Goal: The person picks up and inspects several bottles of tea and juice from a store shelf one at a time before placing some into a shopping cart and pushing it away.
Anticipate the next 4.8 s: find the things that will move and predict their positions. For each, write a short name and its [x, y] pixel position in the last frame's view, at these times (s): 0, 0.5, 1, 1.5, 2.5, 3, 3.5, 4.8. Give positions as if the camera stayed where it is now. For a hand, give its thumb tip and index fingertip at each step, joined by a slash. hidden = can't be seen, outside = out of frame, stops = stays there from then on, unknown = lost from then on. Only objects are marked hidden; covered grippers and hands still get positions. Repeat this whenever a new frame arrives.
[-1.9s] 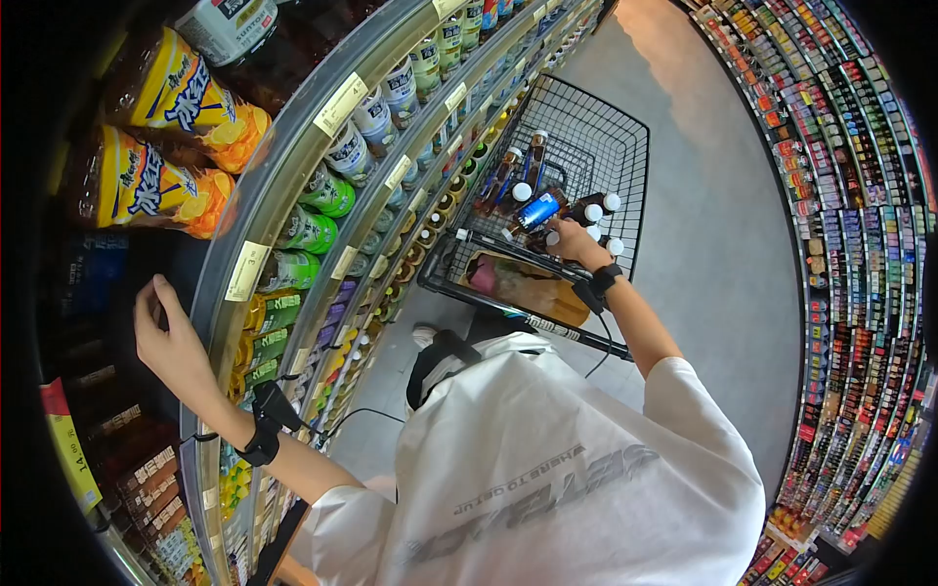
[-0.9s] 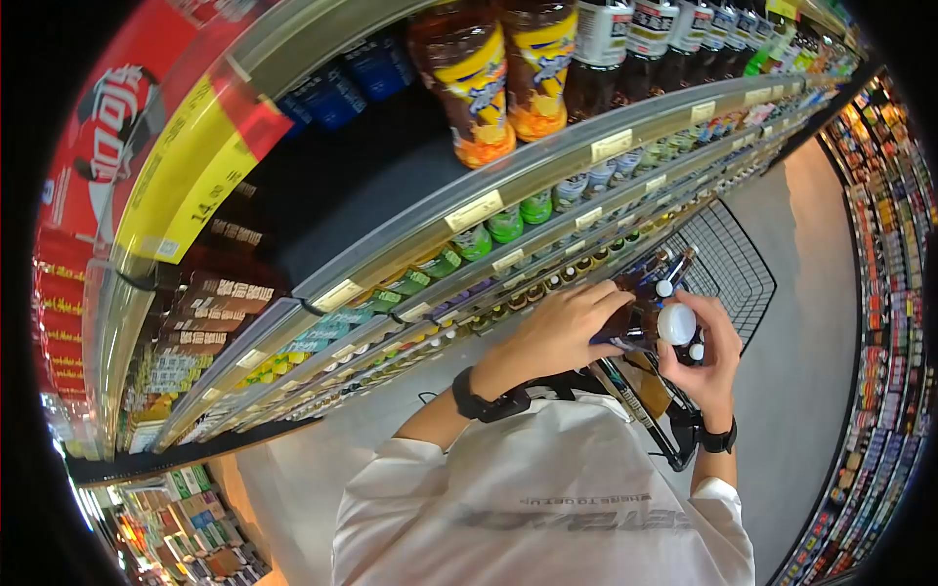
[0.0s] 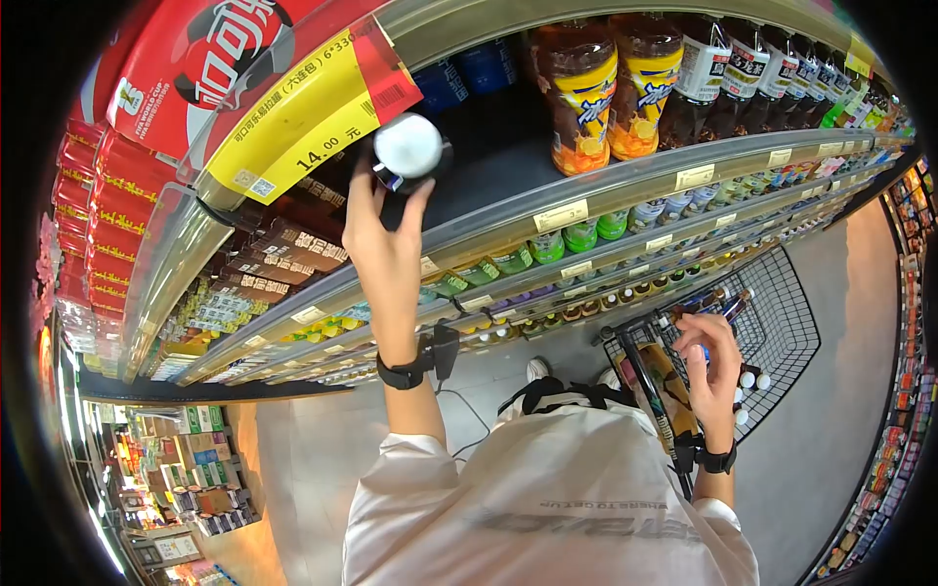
blue-label oolong tea bottle: [410, 158] [393, 140] [397, 124] [396, 108] stops
blue-label oolong tea bottle: hidden hidden hidden hidden [736, 331] [682, 350] [509, 217] [499, 84]
left hand: [423, 186]/[377, 153] [386, 125]/[353, 114] [390, 112]/[343, 90] [393, 105]/[351, 97] [593, 277]/[604, 260] [666, 381]/[696, 314] [513, 244]/[467, 198] [509, 80]/[468, 56]
right hand: [689, 345]/[687, 321] [689, 341]/[686, 320] [710, 330]/[706, 314] [739, 330]/[735, 323] [740, 324]/[753, 335] [691, 360]/[722, 343] [696, 345]/[675, 340] [696, 338]/[670, 349]

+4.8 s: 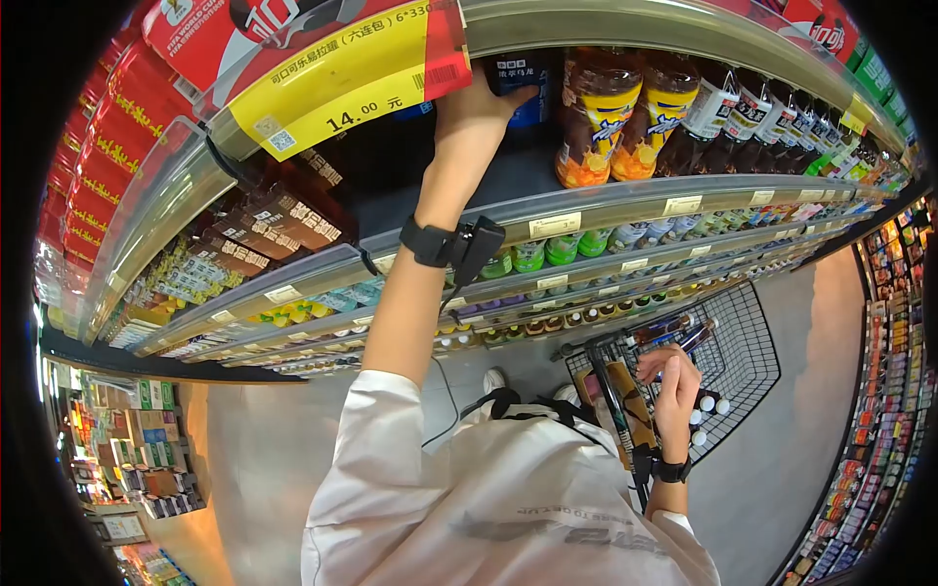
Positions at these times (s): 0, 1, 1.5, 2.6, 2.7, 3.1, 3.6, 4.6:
blue-label oolong tea bottle: hidden hidden [690, 412] [675, 354] [649, 355] [504, 237] [450, 110] [447, 96]
left hand: [528, 89]/[493, 59] [513, 100]/[475, 89] [509, 214]/[513, 211] [637, 375]/[671, 318] [620, 373]/[653, 331] [504, 260]/[490, 208] [459, 126]/[424, 93] [451, 106]/[413, 89]
right hand: [672, 353]/[645, 362] [690, 343]/[670, 357] [690, 411]/[709, 405] [683, 365]/[705, 338] [657, 379]/[690, 340] [668, 370]/[659, 344] [675, 358]/[659, 357] [681, 428]/[691, 424]

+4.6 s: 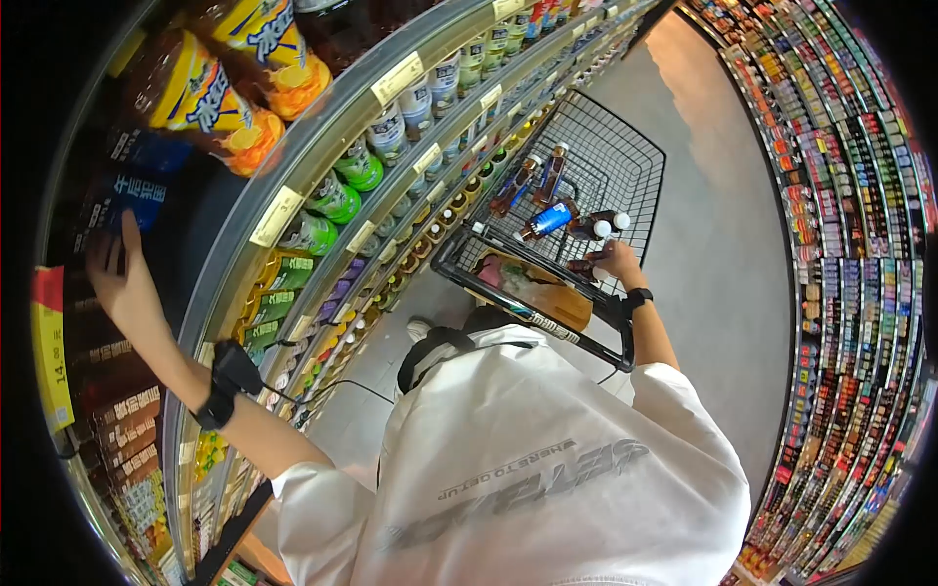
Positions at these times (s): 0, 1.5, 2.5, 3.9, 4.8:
blue-label oolong tea bottle: [598, 258] [237, 355] [115, 267] stops
blue-label oolong tea bottle: [585, 268] hidden hidden [605, 265] [602, 255]
left hand: [129, 214]/[107, 226] [256, 395]/[191, 358] [93, 260]/[77, 271] [137, 163]/[108, 134] [181, 226]/[173, 206]
right hand: [595, 264]/[603, 253] [476, 325]/[431, 249] [509, 243]/[470, 249] [606, 276]/[608, 263] [618, 256]/[623, 240]

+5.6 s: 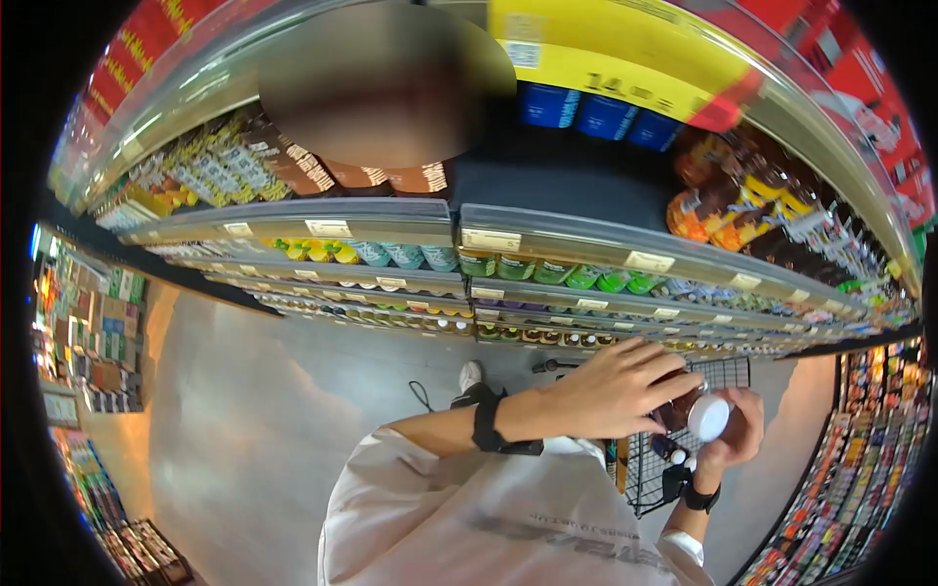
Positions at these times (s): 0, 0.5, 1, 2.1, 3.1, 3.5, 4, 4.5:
blue-label oolong tea bottle: [680, 406] [662, 224] [633, 148] [619, 131] stops
blue-label oolong tea bottle: hidden hidden hidden [671, 450] [716, 416] [663, 427] [689, 392] [692, 368]
left hand: [652, 431]/[697, 378] [654, 238]/[654, 162] [664, 166]/[617, 87] [630, 159]/[585, 130] [683, 438]/[735, 392] [626, 439]/[674, 404] [663, 420]/[700, 374] [675, 389]/[709, 311]
right hand: [714, 449]/[732, 391] [713, 390]/[689, 378] [721, 407]/[692, 396] [661, 457]/[687, 447] [718, 434]/[736, 423] [678, 446]/[701, 420] [692, 409]/[730, 379] [716, 423]/[737, 397]

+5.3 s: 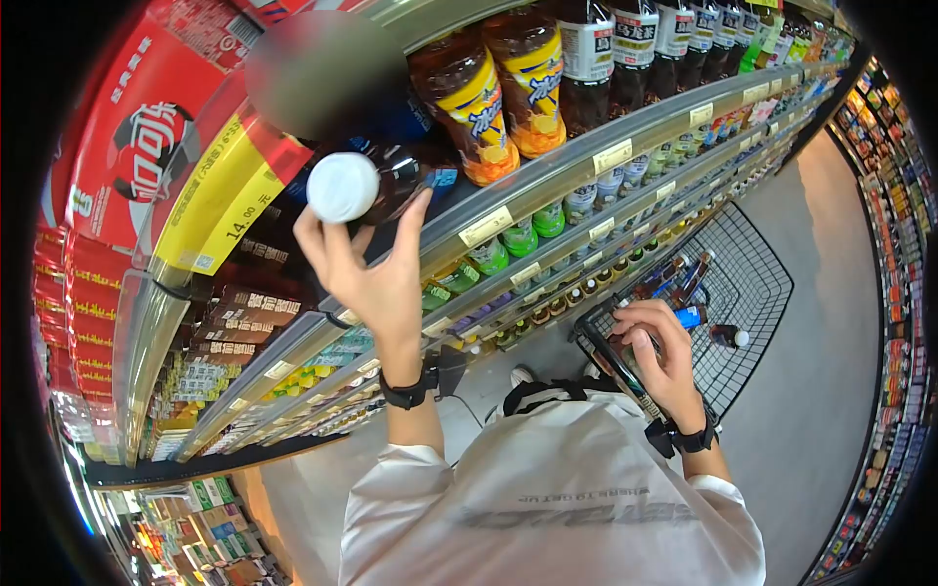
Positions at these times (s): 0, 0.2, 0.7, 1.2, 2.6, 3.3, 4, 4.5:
blue-label oolong tea bottle: [393, 179] [404, 147] [408, 148] [406, 139] [402, 133] [402, 133] [402, 133] hidden
blue-label oolong tea bottle: [727, 335] [727, 335] [727, 335] [727, 335] [731, 330] [636, 322] [404, 209] [404, 162]
left hand: [418, 197]/[350, 177] [426, 167]/[352, 145] [410, 142]/[344, 115] [407, 125]/[344, 106] [477, 236]/[475, 221] [645, 352]/[649, 287] [446, 208]/[358, 188] [436, 149]/[357, 142]
right hand: [634, 332]/[623, 315] [635, 334]/[624, 319] [637, 334]/[626, 322] [669, 326]/[657, 316] [739, 327]/[754, 318] [650, 307]/[670, 276] [652, 299]/[635, 297] [708, 284]/[709, 282]

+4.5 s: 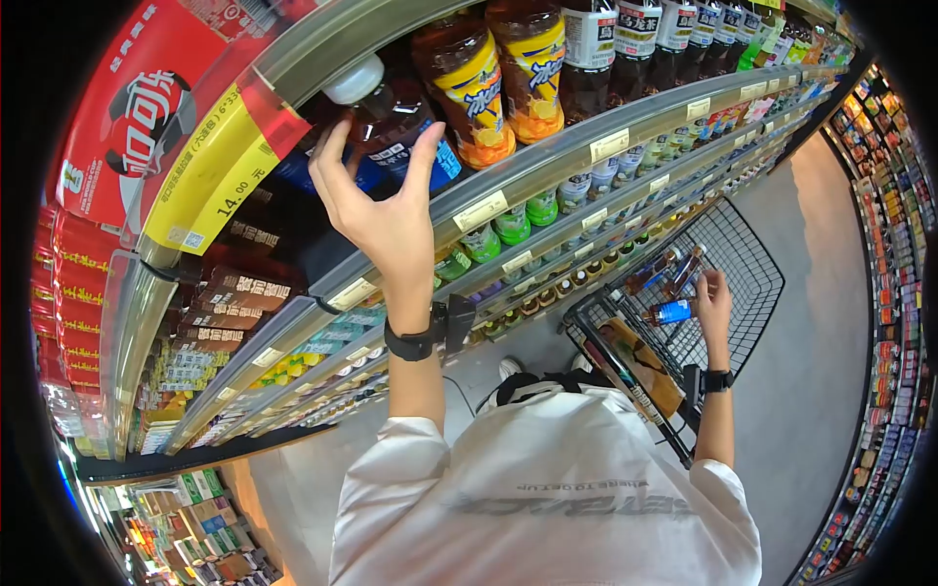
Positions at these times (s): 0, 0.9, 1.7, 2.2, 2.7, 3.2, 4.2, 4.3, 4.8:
blue-label oolong tea bottle: [670, 312] [675, 312] [685, 298] [701, 295] [565, 323] [309, 295] [301, 201] [305, 200] [305, 192]
left hand: [435, 129]/[355, 119] [439, 167]/[367, 157] [438, 227]/[405, 198] [615, 329]/[618, 279] [570, 353]/[565, 278] [349, 302]/[261, 285] [307, 178]/[259, 182] [312, 179]/[260, 181] [314, 189]/[263, 187]
right hand: [700, 276]/[702, 275] [659, 326]/[661, 308] [663, 314]/[663, 311] [720, 293]/[725, 287] [598, 318]/[598, 281] [588, 287]/[565, 297] [640, 279]/[613, 296] [648, 273]/[620, 291] [728, 252]/[707, 259]

